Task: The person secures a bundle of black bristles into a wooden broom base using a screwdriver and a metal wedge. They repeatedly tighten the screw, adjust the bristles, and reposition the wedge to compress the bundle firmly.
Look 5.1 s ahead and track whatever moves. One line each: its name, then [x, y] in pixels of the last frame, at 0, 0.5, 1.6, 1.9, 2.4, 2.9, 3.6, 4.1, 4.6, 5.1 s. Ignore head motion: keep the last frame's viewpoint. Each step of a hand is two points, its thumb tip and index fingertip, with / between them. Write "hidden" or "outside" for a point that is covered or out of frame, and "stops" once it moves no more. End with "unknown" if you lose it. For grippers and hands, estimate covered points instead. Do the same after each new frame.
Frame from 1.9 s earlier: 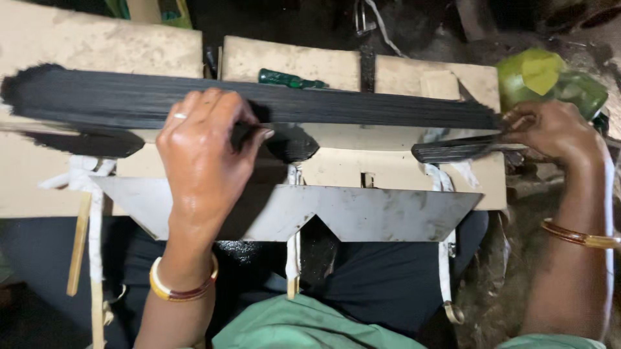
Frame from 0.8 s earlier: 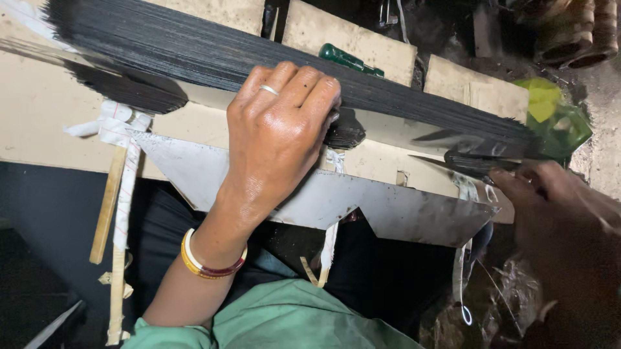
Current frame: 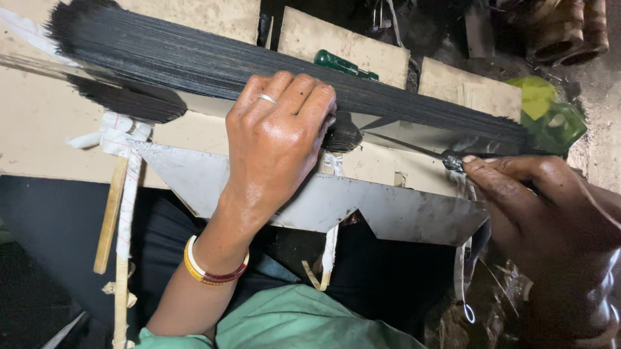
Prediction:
knife with black taped handle: [451, 161] [422, 142] outside [510, 99] [498, 100] stops
left hand: [325, 110]/[325, 101] [327, 112]/[327, 103] [329, 117]/[334, 110] [316, 111]/[325, 101] [304, 112]/[305, 111] [308, 108]/[301, 116] [303, 114]/[304, 109] [305, 120]/[310, 112] [308, 117]/[312, 110] [292, 114]/[296, 115]
right hand: [475, 183]/[482, 172] [441, 167]/[436, 142] [528, 141]/[525, 123] [489, 100]/[502, 60] [465, 149]/[476, 145] [469, 148]/[471, 157] [475, 149]/[471, 156] [468, 151]/[469, 163] [464, 143]/[473, 161] [474, 153]/[483, 147]

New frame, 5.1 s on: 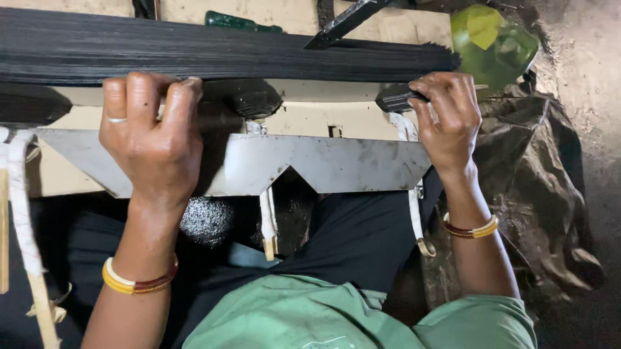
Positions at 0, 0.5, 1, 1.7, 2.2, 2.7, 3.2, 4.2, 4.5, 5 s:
notched gray metal plate: [262, 163] [262, 163] [262, 163] [262, 163] [262, 163] [262, 163] [298, 163] [290, 111] [286, 111] [285, 110]
left hand: [192, 92]/[194, 91] [188, 100]/[193, 89] [196, 99]/[188, 92] [195, 102]/[195, 83] [183, 101]/[186, 89] [182, 105]/[184, 87] [279, 181]/[258, 139] [250, 108]/[248, 87] [244, 101]/[245, 106] [247, 104]/[251, 106]
right hand: [412, 101]/[416, 91] [437, 99]/[434, 103] [446, 102]/[439, 107] [444, 100]/[448, 100] unknown

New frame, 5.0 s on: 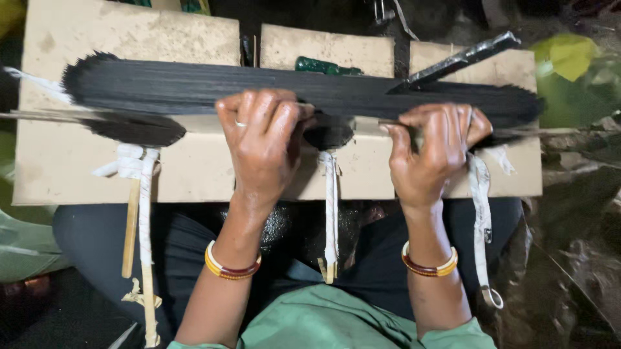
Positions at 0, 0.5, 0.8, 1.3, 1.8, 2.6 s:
knife with black taped handle: [454, 63] [455, 71] [490, 126] [349, 104] [406, 134] [522, 125]
left hand: [303, 114]/[307, 115] [323, 117]/[307, 109] [318, 111]/[305, 106] [315, 106]/[302, 99] [315, 114]/[307, 106] [321, 120]/[308, 114]
right hand: [396, 123]/[408, 123] [442, 73]/[454, 65] [532, 76]/[528, 65] [356, 88]/[357, 100] [396, 130]/[414, 126] [529, 143]/[532, 121]

